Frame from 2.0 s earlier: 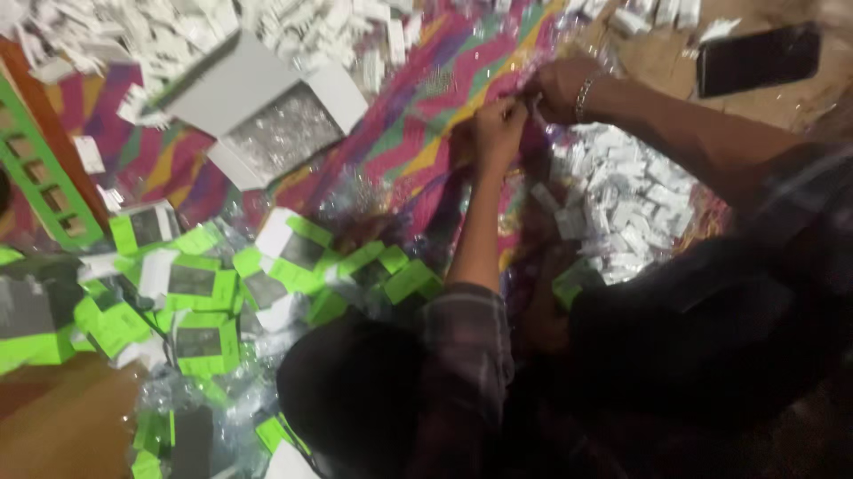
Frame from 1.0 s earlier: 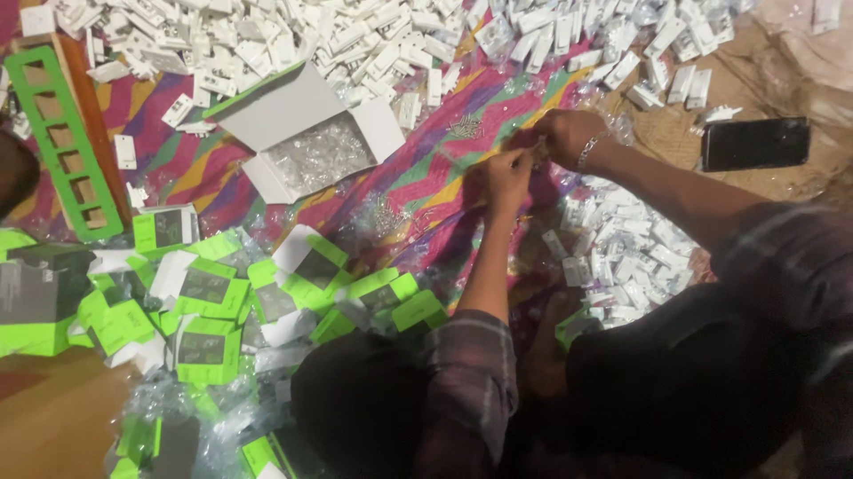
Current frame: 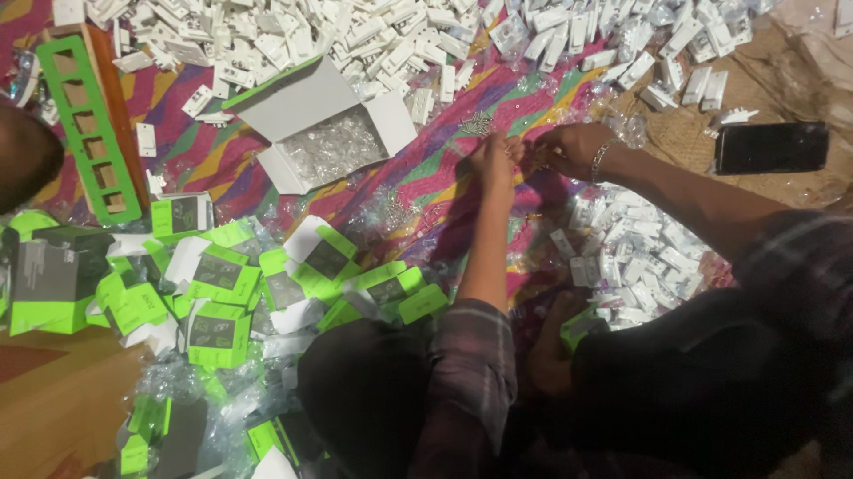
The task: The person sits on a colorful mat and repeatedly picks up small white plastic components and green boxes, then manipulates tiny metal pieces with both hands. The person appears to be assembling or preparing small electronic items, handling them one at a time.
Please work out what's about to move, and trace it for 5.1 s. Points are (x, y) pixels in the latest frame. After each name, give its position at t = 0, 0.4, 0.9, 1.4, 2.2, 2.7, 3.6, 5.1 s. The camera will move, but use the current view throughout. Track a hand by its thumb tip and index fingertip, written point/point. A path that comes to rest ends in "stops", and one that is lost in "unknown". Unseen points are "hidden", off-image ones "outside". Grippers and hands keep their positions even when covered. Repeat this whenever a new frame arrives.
small clear plastic screw packets: (525, 149) (529, 143) (545, 144) (545, 142) (535, 149) (527, 151) (524, 151) (536, 154)
left hand: (506, 128)/(508, 126) (527, 129)/(544, 119) (543, 141)/(542, 137) (541, 135)/(538, 142) (528, 132)/(528, 140) (517, 137)/(519, 143) (509, 132)/(508, 148) (534, 154)/(528, 157)
right hand: (534, 158)/(530, 145) (523, 163)/(521, 145) (540, 145)/(542, 139) (546, 135)/(538, 129) (542, 151)/(537, 141) (527, 160)/(525, 145) (532, 169)/(540, 148) (541, 136)/(531, 143)

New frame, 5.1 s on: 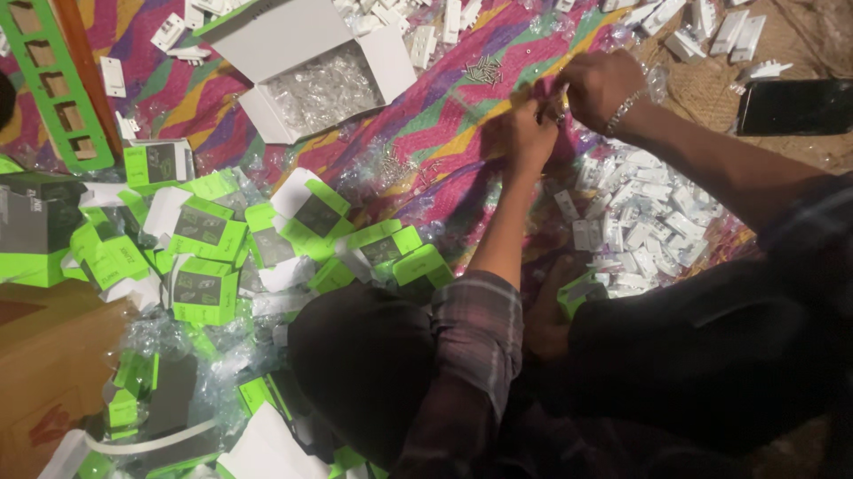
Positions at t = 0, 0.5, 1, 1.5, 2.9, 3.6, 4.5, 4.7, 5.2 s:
small clear plastic screw packets: (556, 104) (557, 92) (552, 101) (543, 97) (559, 76) (564, 77) (572, 75) (561, 82) (569, 72)
left hand: (554, 104)/(546, 107) (561, 91)/(558, 94) (567, 86)/(562, 91) (504, 60)/(511, 64) (559, 69)/(552, 60) (565, 64)/(566, 74) (576, 81)/(567, 80) (570, 92)/(566, 85) (572, 79)/(560, 88)
right hand: (564, 81)/(552, 90) (548, 103)/(546, 80) (547, 119)/(548, 103) (565, 108)/(559, 95) (559, 63)/(559, 59) (561, 67)/(565, 72) (573, 49)/(589, 70) (562, 68)/(576, 81) (570, 53)/(582, 72)

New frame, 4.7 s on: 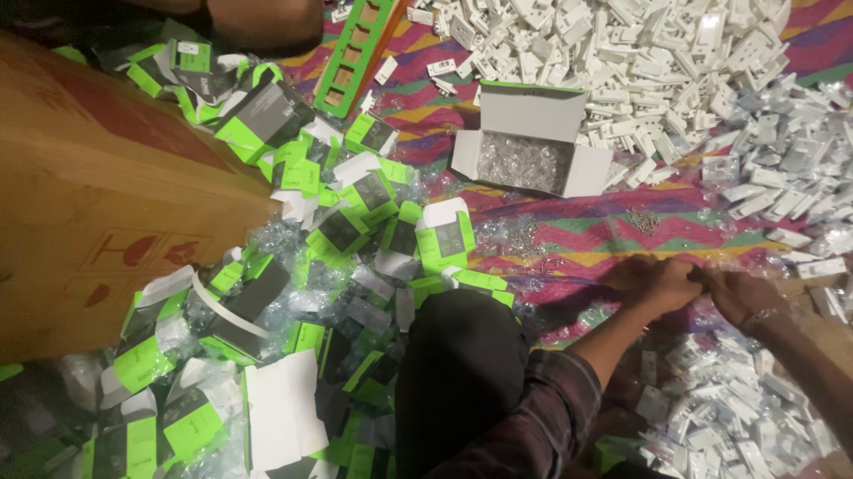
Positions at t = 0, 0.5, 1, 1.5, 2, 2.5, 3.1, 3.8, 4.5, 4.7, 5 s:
small clear plastic screw packets: (701, 273) (714, 270) (703, 273) (699, 278) (695, 277) (692, 267) (693, 278) (706, 288) (717, 282) (716, 279) (702, 267)
left hand: (707, 285)/(704, 278) (716, 276)/(700, 277) (710, 273)/(701, 265) (699, 270)/(692, 270) (694, 254)/(694, 257) (706, 239)/(707, 249) (707, 263)/(710, 257) (713, 291)/(702, 296) (724, 275)/(719, 271) (722, 272)/(713, 280) (698, 247)/(707, 259)
right hand: (711, 263)/(712, 281) (724, 257)/(722, 277) (711, 267)/(710, 274) (706, 271)/(706, 277) (704, 275)/(704, 272) (695, 285)/(699, 267) (703, 286)/(696, 278) (715, 270)/(719, 286) (719, 267)/(718, 282) (715, 266)/(712, 285) (711, 268)/(707, 264)

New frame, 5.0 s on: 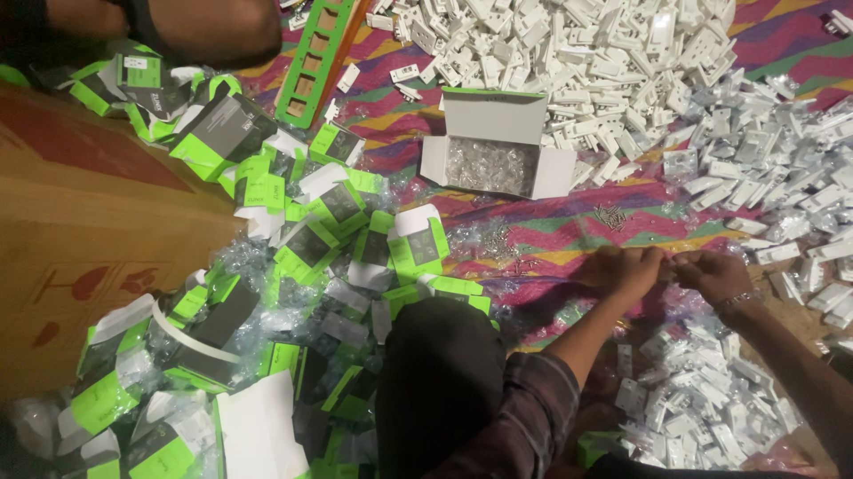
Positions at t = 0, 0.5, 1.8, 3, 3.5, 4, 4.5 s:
small clear plastic screw packets: (666, 262) (657, 256) (653, 269) (669, 283) (672, 278) (670, 276) (663, 282)
left hand: (662, 244)/(671, 254) (653, 226)/(654, 241) (660, 249)/(666, 250) (679, 275)/(675, 282) (676, 272)/(665, 284) stops
right hand: (675, 262)/(671, 258) (660, 265)/(663, 252) (657, 287)/(652, 280) (674, 283)/(676, 279) (666, 286)/(672, 279) (663, 284)/(670, 278) (661, 291)/(667, 286)

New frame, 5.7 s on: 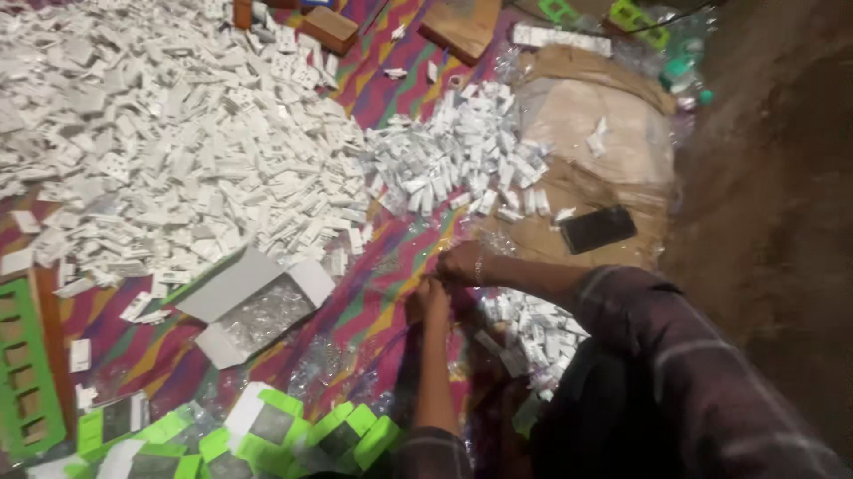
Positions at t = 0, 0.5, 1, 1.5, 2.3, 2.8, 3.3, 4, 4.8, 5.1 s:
left hand: (433, 262)/(444, 276) (414, 257)/(427, 268) (428, 262)/(435, 270) (435, 265)/(437, 268) (440, 269)/(437, 265) (435, 266)/(431, 264) (397, 245)/(407, 243) (443, 270)/(446, 265) (441, 274)/(445, 266) (443, 273)/(449, 277)
right hand: (431, 280)/(445, 274) (430, 280)/(429, 271) (438, 281)/(429, 273) (443, 277)/(427, 273) (446, 285)/(435, 278) (447, 292)/(450, 285) (447, 297)/(439, 287) (450, 301)/(442, 290) (432, 280)/(432, 274) (440, 284)/(441, 279)

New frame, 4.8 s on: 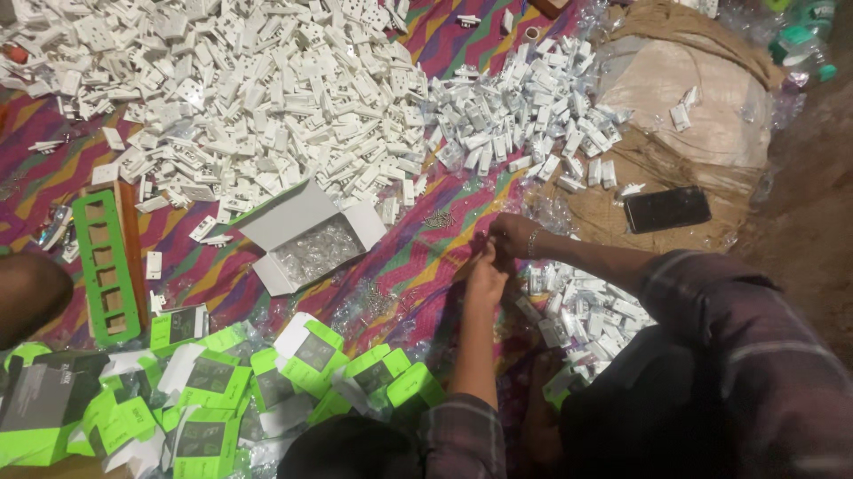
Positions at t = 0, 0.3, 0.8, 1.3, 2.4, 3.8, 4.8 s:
small clear plastic screw packets: (490, 241) (491, 240) (495, 244) (494, 236) (492, 234) (471, 227) hidden
left hand: (491, 236)/(495, 229) (493, 236)/(497, 241) (500, 242)/(501, 243) (496, 241)/(497, 238) (488, 230)/(497, 230) (463, 209)/(470, 220) (414, 282)/(375, 281)
right hand: (482, 240)/(483, 234) (489, 246)/(491, 241) (503, 259)/(508, 253) (489, 229)/(502, 235) (491, 236)/(500, 239) (501, 252)/(488, 242) (512, 258)/(498, 246)

